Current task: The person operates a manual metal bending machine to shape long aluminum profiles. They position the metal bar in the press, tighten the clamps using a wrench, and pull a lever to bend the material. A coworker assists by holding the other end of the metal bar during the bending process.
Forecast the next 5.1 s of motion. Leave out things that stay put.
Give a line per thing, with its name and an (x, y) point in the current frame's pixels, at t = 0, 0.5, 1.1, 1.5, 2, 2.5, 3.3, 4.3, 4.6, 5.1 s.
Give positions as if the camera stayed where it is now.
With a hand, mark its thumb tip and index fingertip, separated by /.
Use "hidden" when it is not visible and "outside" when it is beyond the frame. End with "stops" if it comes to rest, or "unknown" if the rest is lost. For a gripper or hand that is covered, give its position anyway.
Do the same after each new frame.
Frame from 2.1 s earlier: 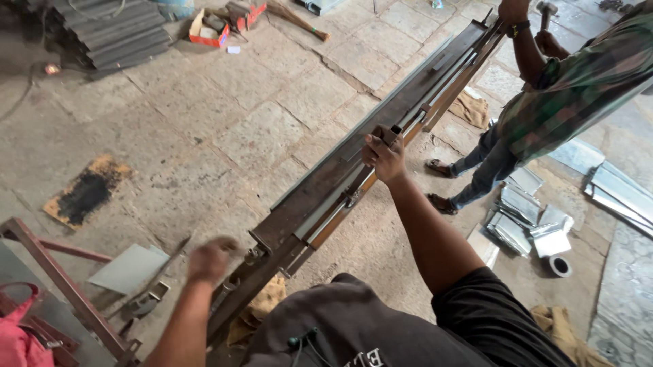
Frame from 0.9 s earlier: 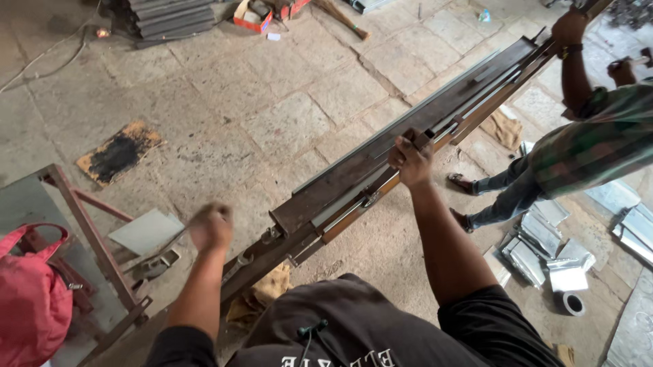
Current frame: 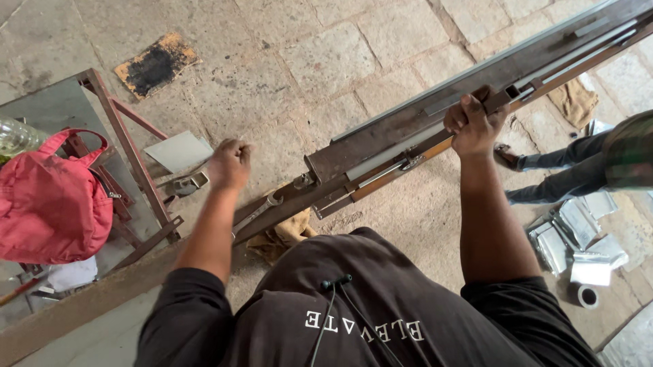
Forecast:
steel open-ended wrench: (255, 213) (262, 212) (269, 211) (279, 222) (272, 211) (265, 228) (279, 222) (290, 170) (285, 173) (291, 227)
rusty bending bar with lever handles: (522, 99) (535, 86) (545, 77) (540, 69) (556, 76) (561, 95) (567, 102) (558, 96) (559, 95) (554, 100)
left hand: (257, 151)/(254, 152) (286, 173)/(286, 169) (263, 218)/(248, 208) (276, 234)/(259, 222) (280, 224)/(258, 207) (266, 221)/(263, 216) (284, 215)/(283, 212) (285, 159)/(288, 159) (277, 159)/(279, 159) (282, 227)/(278, 224)
right hand: (467, 96)/(475, 110) (469, 94)/(478, 107) (412, 165)/(430, 140) (412, 151)/(430, 128) (411, 143)/(423, 126) (408, 151)/(418, 134) stops

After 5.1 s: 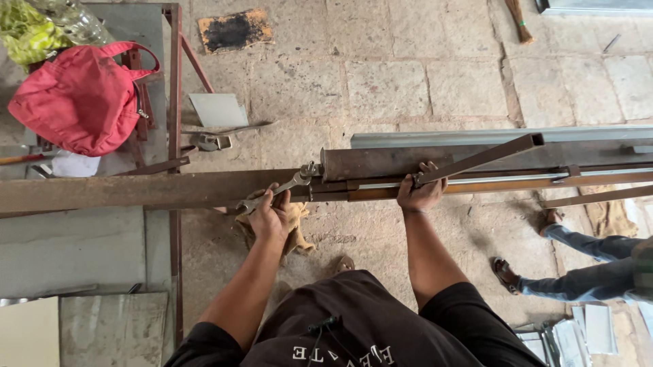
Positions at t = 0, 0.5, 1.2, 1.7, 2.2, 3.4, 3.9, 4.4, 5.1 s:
steel open-ended wrench: (273, 193) (275, 187) (308, 141) (267, 190) (290, 146) (253, 172) (269, 189) (271, 155) (221, 177)
rusty bending bar with lever handles: (572, 178) (574, 170) (572, 174) (572, 180) (574, 179) (574, 184) (577, 181) (576, 175) (580, 192)
left hand: (267, 192)/(266, 189) (271, 186)/(267, 184) (308, 124)/(309, 127) (259, 184)/(262, 181) (293, 134)/(296, 140) (264, 163)/(267, 164) (281, 180)/(283, 185) (283, 151)/(281, 159) (229, 168)/(228, 173)

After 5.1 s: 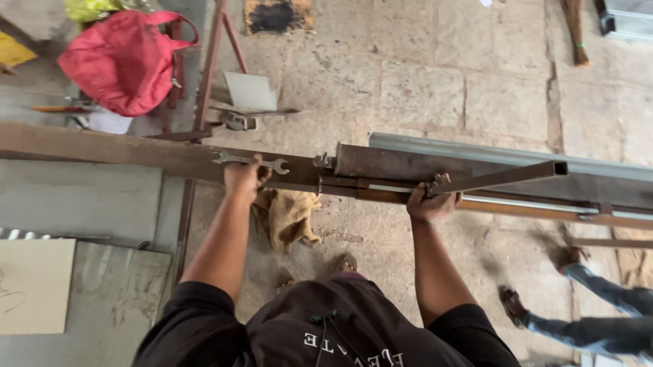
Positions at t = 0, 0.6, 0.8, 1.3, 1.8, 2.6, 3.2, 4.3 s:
steel open-ended wrench: (251, 161) (254, 165) (256, 174) (268, 156) stops
rusty bending bar with lever handles: (604, 215) (616, 210) (622, 202) (628, 217) (594, 197) (590, 233) (585, 235) (589, 223)
left hand: (260, 154)/(258, 159) (262, 163)/(257, 171) (265, 172)/(255, 165) (396, 151)/(396, 145) (507, 182)/(506, 171) (487, 185)/(494, 152) (486, 186)/(495, 155) (430, 267)/(429, 260)
right hand: (426, 185)/(443, 176) (419, 183)/(434, 173) (418, 184)/(434, 173) (604, 155)/(589, 134) (470, 120)/(501, 154) (474, 142)/(494, 139) (464, 147)/(489, 148) (423, 297)/(457, 265)

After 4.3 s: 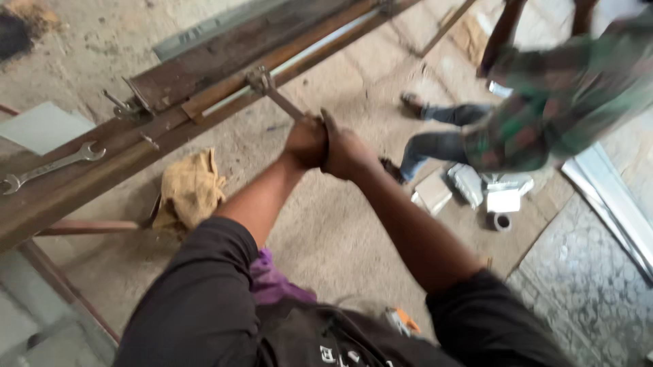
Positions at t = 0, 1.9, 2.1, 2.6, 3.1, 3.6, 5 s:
rusty bending bar with lever handles: (388, 10) (276, 65) (174, 132) (173, 134) (148, 149) outside outside
left hand: (324, 150)/(320, 146) (208, 279)/(217, 265) outside/(85, 359) (188, 186)/(177, 184) (158, 157)/(172, 164) outside (109, 188)/(101, 175)
right hand: (325, 174)/(330, 126) (225, 319)/(227, 281) outside (294, 159)/(298, 135) (344, 128)/(355, 118) (140, 287)/(114, 241) outside

